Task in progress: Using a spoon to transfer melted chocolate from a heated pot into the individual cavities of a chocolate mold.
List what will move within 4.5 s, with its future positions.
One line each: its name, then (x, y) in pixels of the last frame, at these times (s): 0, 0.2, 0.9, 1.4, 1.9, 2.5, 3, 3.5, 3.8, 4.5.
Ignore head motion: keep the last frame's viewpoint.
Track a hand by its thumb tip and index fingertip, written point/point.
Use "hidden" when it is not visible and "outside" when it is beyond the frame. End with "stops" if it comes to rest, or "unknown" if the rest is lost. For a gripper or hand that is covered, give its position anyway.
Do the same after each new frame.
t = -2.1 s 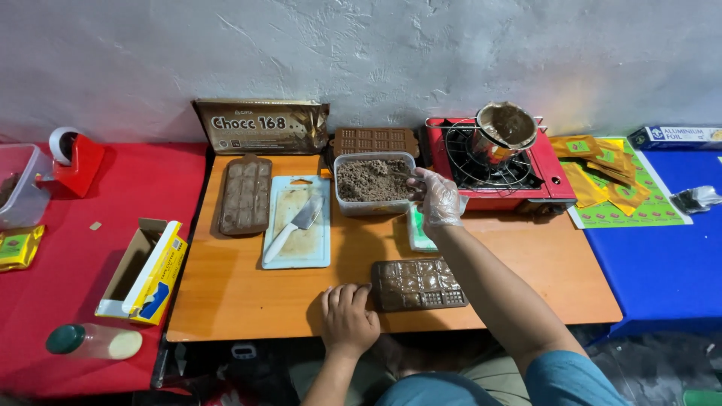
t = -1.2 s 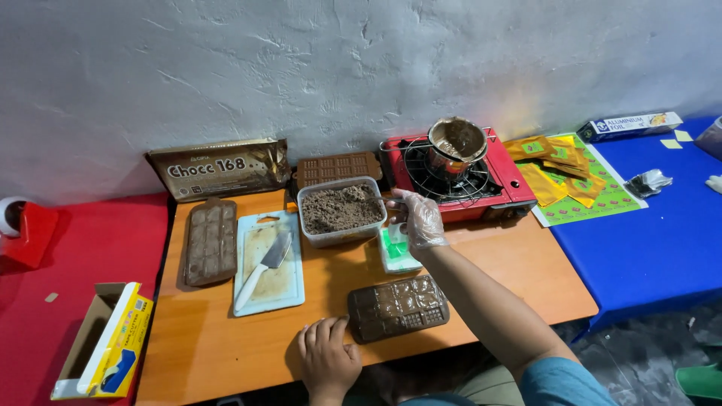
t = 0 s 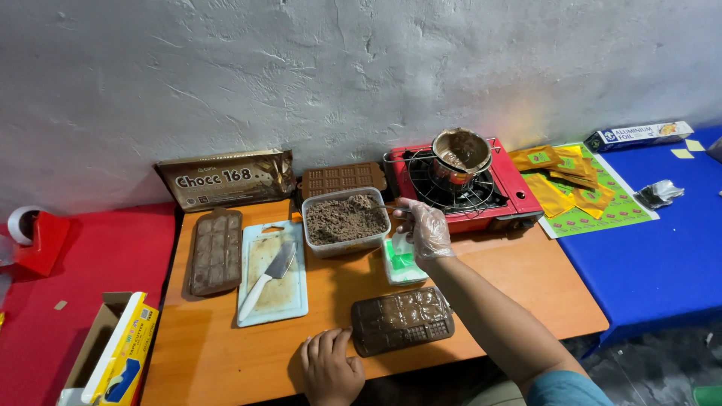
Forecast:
metal spoon: (385, 204) (385, 204) (424, 191) (485, 152) (475, 149) (476, 153) (497, 148) (391, 208) (362, 217) (338, 229)
right hand: (411, 204)/(399, 201) (414, 202)/(400, 200) (456, 188)/(443, 187) (516, 151)/(502, 147) (480, 156)/(479, 153) (483, 153)/(482, 151) (527, 149)/(522, 150) (423, 204)/(411, 202) (372, 218)/(370, 213) (341, 233)/(336, 229)

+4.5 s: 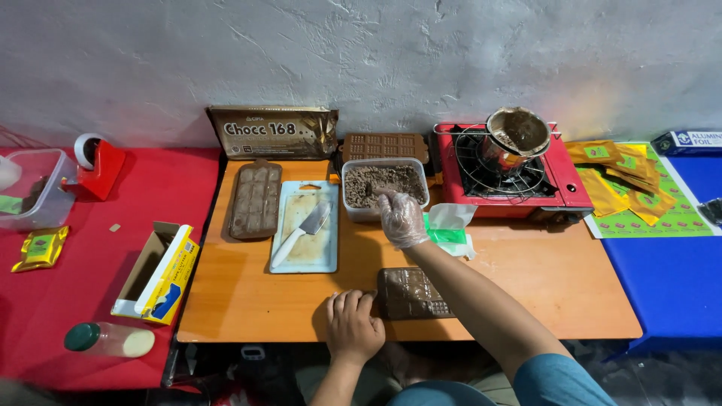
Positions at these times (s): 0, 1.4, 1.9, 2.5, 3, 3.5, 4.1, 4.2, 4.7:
metal spoon: (380, 192) (427, 177) (474, 159) (559, 130) (541, 132) (534, 127) (529, 131) (531, 123) (526, 136)
right hand: (383, 197)/(378, 192) (452, 175)/(439, 173) (509, 159)/(493, 156) (584, 131)/(571, 125) (548, 131)/(545, 128) (541, 127)/(542, 131) (536, 137)/(535, 134) (537, 134)/(535, 130) (534, 138)/(532, 136)

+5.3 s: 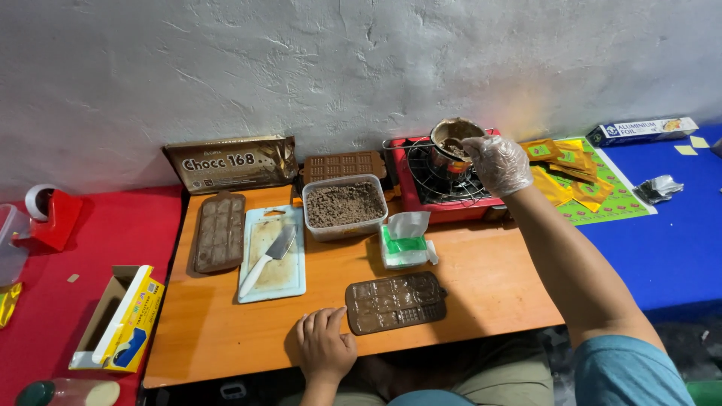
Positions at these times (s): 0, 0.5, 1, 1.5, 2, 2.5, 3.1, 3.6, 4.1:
metal spoon: (461, 145) (479, 137) (489, 142) (383, 207) (341, 220) (332, 226) (350, 221) (365, 209) (374, 200)
right hand: (467, 147)/(465, 146) (490, 136)/(490, 134) (528, 145)/(520, 145) (405, 205)/(397, 204) (343, 225)/(346, 222) (328, 229)/(332, 230) (358, 216)/(352, 220) (376, 206)/(370, 209) (386, 196)/(380, 198)

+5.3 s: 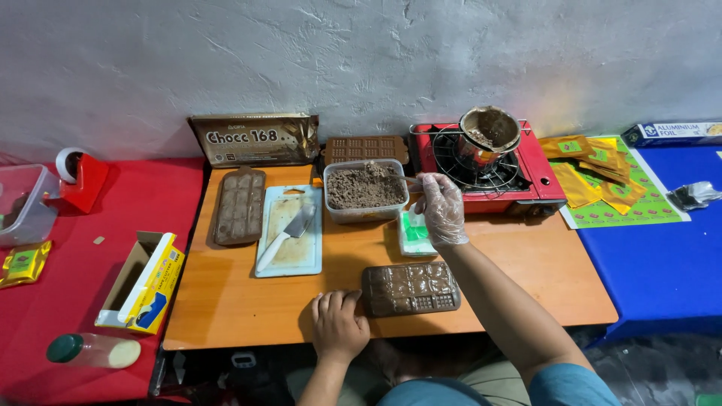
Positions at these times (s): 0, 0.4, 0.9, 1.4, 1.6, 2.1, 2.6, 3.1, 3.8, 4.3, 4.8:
metal spoon: (400, 177) (420, 164) (504, 136) (508, 125) (508, 133) (498, 129) (498, 129) (493, 126) (492, 127) (494, 127) (497, 133)
right hand: (428, 177)/(419, 180) (455, 164)/(446, 168) (534, 136)/(525, 137) (515, 131)/(514, 128) (515, 129)/(518, 135) (504, 127)/(511, 136) (508, 125)/(511, 134) (495, 125)/(495, 121) (502, 133)/(506, 138) stops

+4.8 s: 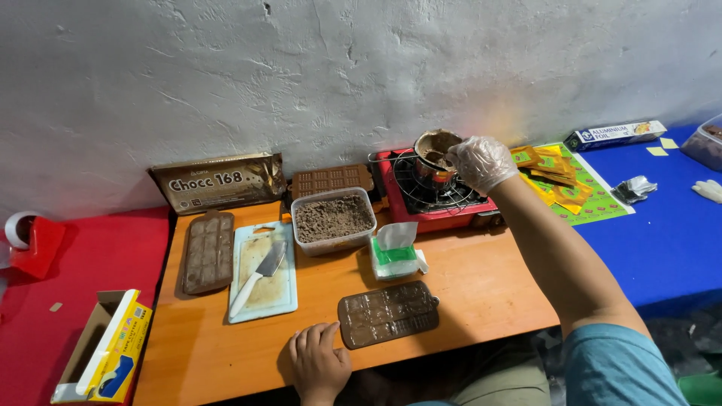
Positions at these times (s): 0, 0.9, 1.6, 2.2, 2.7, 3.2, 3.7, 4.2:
right hand: (450, 155)/(458, 159) (458, 160)/(469, 166) (463, 145)/(469, 149) (458, 145)/(467, 152) (456, 147)/(470, 156) (463, 152)/(473, 159) stops

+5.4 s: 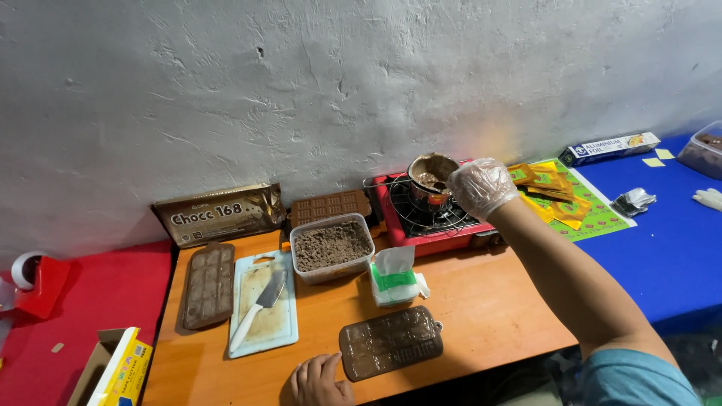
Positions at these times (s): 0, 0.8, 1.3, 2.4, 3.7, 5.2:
metal spoon: (447, 183) (443, 177) (440, 178) (445, 180) (426, 172) (441, 163)
right hand: (461, 182)/(468, 187) (459, 179)/(461, 184) (454, 179)/(460, 187) (458, 179)/(465, 184) (429, 176)/(440, 180) (447, 163)/(445, 160)

